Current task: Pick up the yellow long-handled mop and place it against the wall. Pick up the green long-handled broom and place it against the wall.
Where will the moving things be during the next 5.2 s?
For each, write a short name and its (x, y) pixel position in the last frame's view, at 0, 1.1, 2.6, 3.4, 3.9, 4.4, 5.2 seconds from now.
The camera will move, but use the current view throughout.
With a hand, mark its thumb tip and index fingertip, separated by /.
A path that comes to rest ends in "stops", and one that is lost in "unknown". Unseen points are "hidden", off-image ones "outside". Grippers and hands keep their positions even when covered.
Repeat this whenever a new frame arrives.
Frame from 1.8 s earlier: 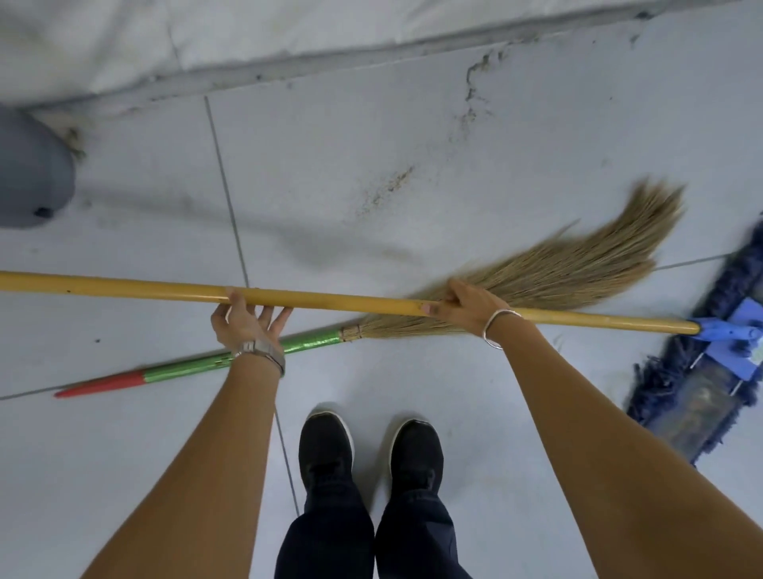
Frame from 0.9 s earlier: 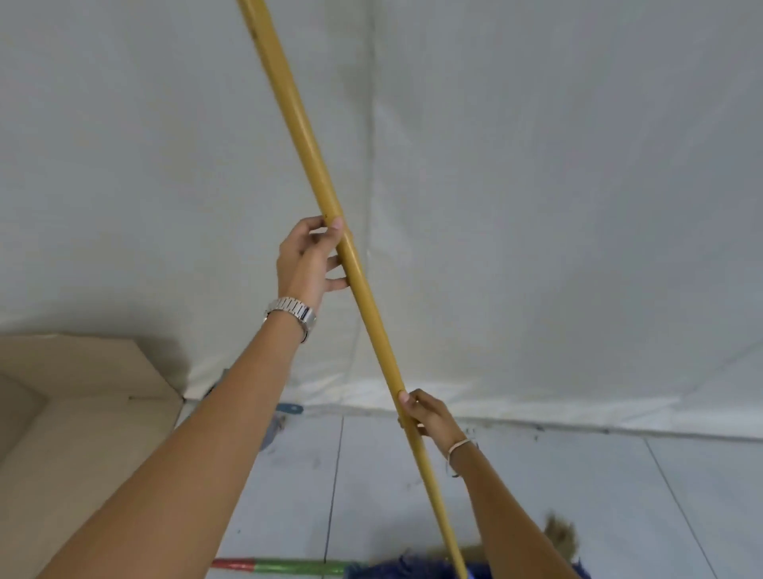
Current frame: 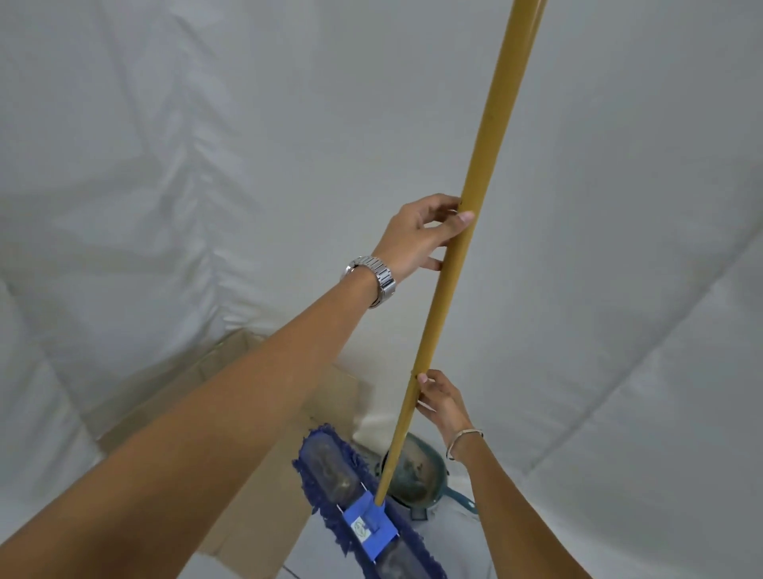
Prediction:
yellow-handled blue mop: (439, 313) (327, 269) (313, 281) stops
left hand: (468, 213)/(465, 207) (300, 227)/(299, 221) (275, 246)/(272, 242) (325, 272)/(322, 254) (398, 372)/(394, 348) (485, 494)/(462, 477) outside
right hand: (416, 378)/(412, 382) (298, 308)/(296, 299) (325, 288)/(329, 285) (353, 296)/(367, 284) (469, 414)/(489, 402) (557, 565)/(564, 547) outside

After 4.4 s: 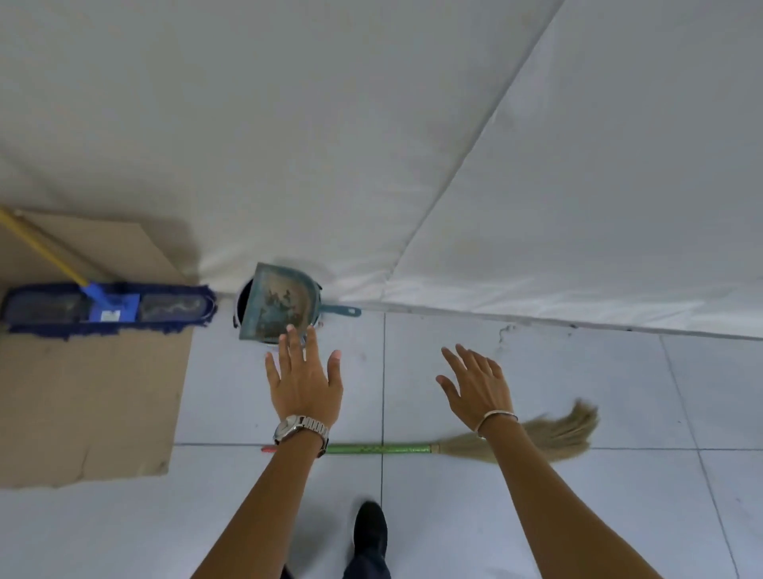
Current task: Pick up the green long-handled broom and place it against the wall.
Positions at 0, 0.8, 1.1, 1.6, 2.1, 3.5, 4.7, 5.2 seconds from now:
green and red handled straw broom: (429, 448) (413, 449) (412, 443) (416, 459) (408, 434) hidden hidden outside
left hand: (339, 350)/(310, 328) (327, 435)/(310, 455) (327, 425)/(318, 426) (316, 443)/(304, 451) (314, 400)/(309, 400) unknown
right hand: (440, 375)/(446, 347) (387, 445)/(394, 446) (386, 446)/(388, 435) (388, 463)/(384, 450) (391, 434)/(387, 425) (141, 290)/(109, 238) outside outside

